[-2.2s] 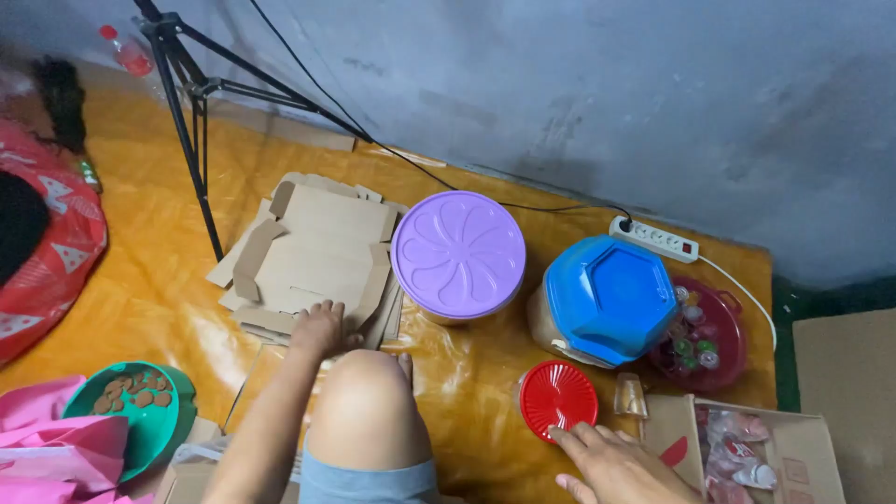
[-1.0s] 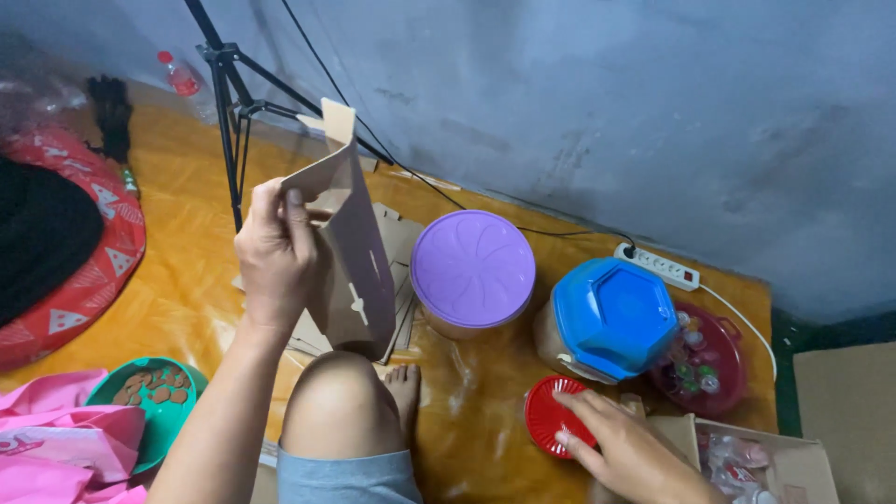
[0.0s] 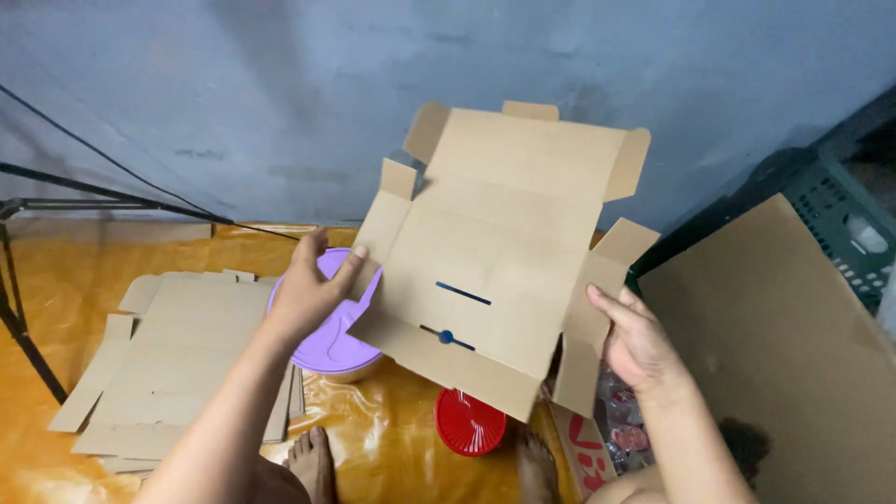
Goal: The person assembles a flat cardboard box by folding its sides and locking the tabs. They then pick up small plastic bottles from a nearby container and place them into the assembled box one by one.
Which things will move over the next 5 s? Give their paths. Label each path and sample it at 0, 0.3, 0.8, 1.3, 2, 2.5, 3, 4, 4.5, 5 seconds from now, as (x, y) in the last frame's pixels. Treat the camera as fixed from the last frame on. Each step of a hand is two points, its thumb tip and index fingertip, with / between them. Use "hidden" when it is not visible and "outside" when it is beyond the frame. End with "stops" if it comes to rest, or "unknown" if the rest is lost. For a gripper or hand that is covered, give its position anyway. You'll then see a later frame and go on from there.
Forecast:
brown die-cut cardboard box: (497, 252) (501, 261) (471, 219) (454, 250) (662, 270) (681, 293) (667, 287) (852, 386) (783, 379) (717, 282)
dark feather duster: hidden hidden (740, 469) (717, 499) (770, 410) (681, 387) (741, 426) outside (807, 472) (755, 461)
left hand: (364, 252)/(326, 231) (389, 258)/(396, 262) (429, 244)/(423, 236) (380, 298)/(397, 259) (619, 316)/(607, 303) (650, 338)/(635, 315) (616, 329)/(602, 312) (690, 409)/(702, 401) (710, 359)/(715, 356) (662, 289)/(659, 280)
right hand: (592, 288)/(589, 266) (624, 278)/(619, 250) (709, 451)/(708, 444) outside outside outside/(668, 499) (700, 481)/(678, 490) outside outside outside

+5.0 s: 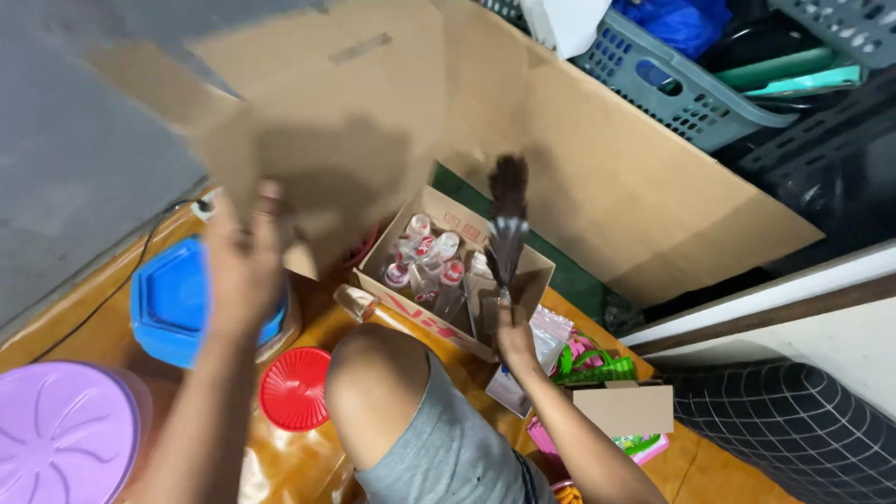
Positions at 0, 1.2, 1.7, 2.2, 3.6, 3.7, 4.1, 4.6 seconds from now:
brown die-cut cardboard box: (315, 133) outside outside (52, 316) (101, 387) (105, 390) (111, 393) (129, 386)
dark feather duster: (507, 231) (448, 272) stops
left hand: (266, 187)/(265, 175) outside (73, 434)/(39, 348) outside outside outside outside outside
right hand: (503, 298)/(502, 310) outside (119, 308)/(133, 289) (136, 203)/(140, 203) (198, 209)/(180, 229) (215, 206)/(197, 223) (188, 216)/(168, 225) (189, 214)/(164, 213)

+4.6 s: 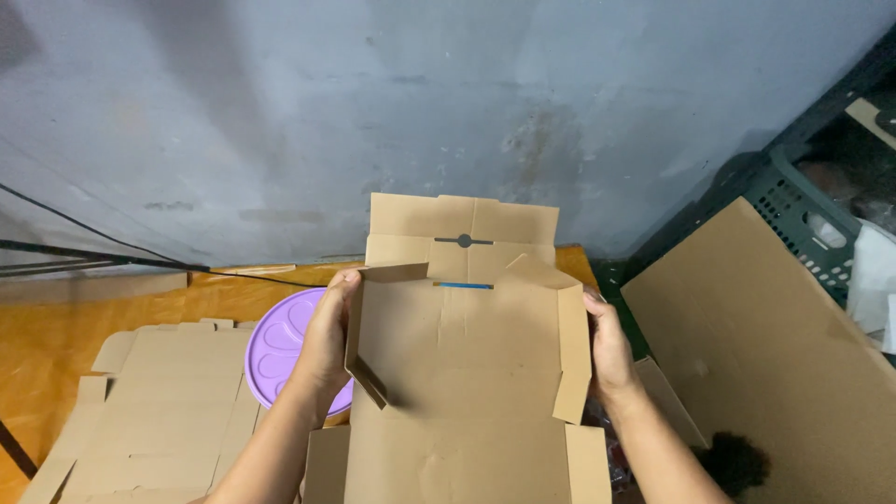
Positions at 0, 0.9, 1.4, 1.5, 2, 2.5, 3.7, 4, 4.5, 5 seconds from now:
brown die-cut cardboard box: (462, 361) (461, 370) (458, 385) (459, 388) (457, 389) (462, 396) (437, 237) (464, 238) (448, 267) (455, 268)
left hand: (352, 282)/(367, 282) (359, 280)/(367, 278) (359, 273)/(370, 266) (357, 277)/(368, 271) (355, 276)/(366, 273) (400, 304)/(396, 291) (411, 300)/(388, 304) (294, 245)/(325, 241) (338, 253)/(364, 250) (347, 255)/(369, 261)
right hand: (584, 292)/(565, 280) (577, 292)/(562, 280) (572, 297)/(562, 280) (571, 296)/(563, 280) (567, 291)/(557, 282) (546, 312)/(541, 295) (492, 324)/(514, 290) (557, 293)/(559, 263) (562, 281)/(533, 276) (566, 282)/(551, 278)

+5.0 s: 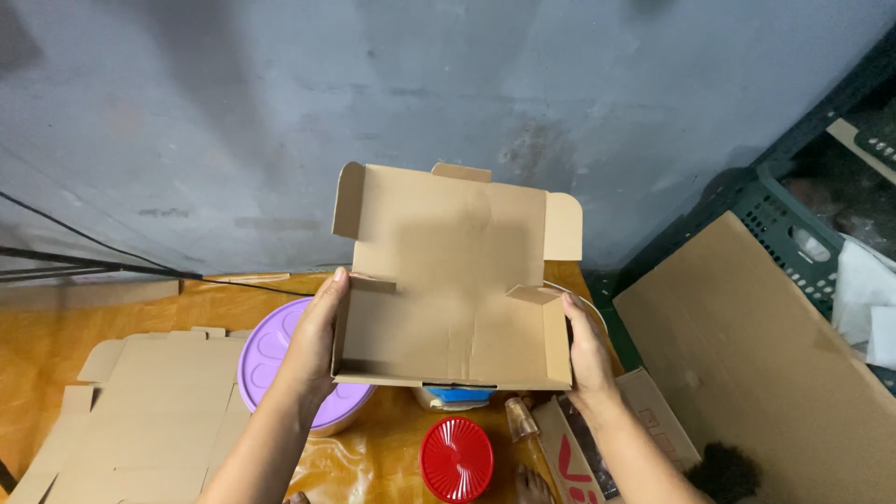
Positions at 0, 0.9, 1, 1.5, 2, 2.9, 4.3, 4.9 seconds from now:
brown die-cut cardboard box: (455, 280) (454, 303) (453, 303) (450, 305) (458, 306) (460, 333) (462, 324) (456, 327)
left hand: (348, 266)/(369, 272) (353, 269)/(354, 272) (355, 266)/(355, 271) (296, 259)/(368, 269) (354, 267)/(382, 268) (350, 286)/(364, 275) (356, 282)/(368, 254) (374, 280)/(382, 289)
right hand: (564, 295)/(549, 291) (586, 307)/(564, 290) (595, 311)/(567, 290) (571, 302)/(560, 298) (562, 308)/(559, 294) (563, 311)/(558, 290) (562, 293)/(535, 298) (538, 318)/(529, 314)

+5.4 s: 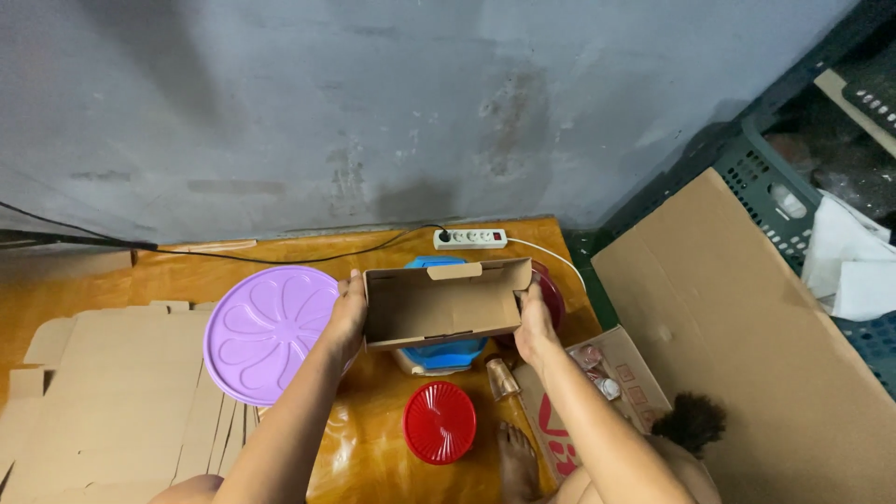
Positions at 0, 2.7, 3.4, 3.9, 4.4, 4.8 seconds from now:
clear plastic water cup with red seal: hidden (605, 395) (487, 344) (450, 354) (452, 363) (448, 364)
left hand: (358, 266)/(365, 280) (261, 344)/(270, 332) (466, 346)/(466, 282) (439, 330)/(442, 303) (447, 339)/(447, 318) (445, 336)/(446, 320)
right hand: (540, 279)/(534, 281) (591, 398)/(622, 385) (493, 347)/(504, 302) (486, 317)/(452, 307) (481, 325)/(455, 323) (474, 329)/(451, 327)

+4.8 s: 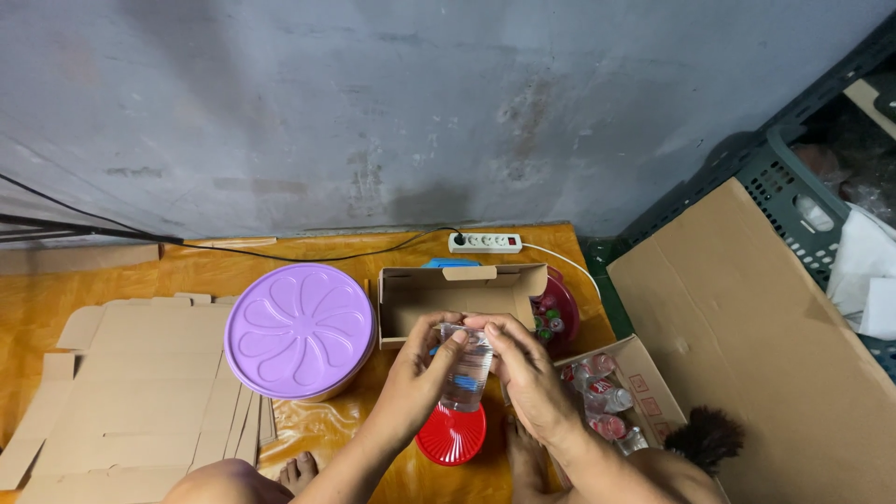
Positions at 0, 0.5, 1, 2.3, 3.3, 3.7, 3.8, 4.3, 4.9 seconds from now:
left hand: (461, 336)/(463, 321) (452, 329)/(458, 329) (449, 330)/(456, 332) (445, 335)/(453, 329) (448, 335)/(446, 310) (445, 334)/(451, 313) (445, 335)/(453, 315) (450, 336)/(453, 318) (448, 334)/(455, 326)
right hand: (490, 331)/(468, 328) (486, 334)/(460, 331) (478, 336)/(456, 330) (474, 344)/(453, 332) (476, 339)/(473, 318) stops

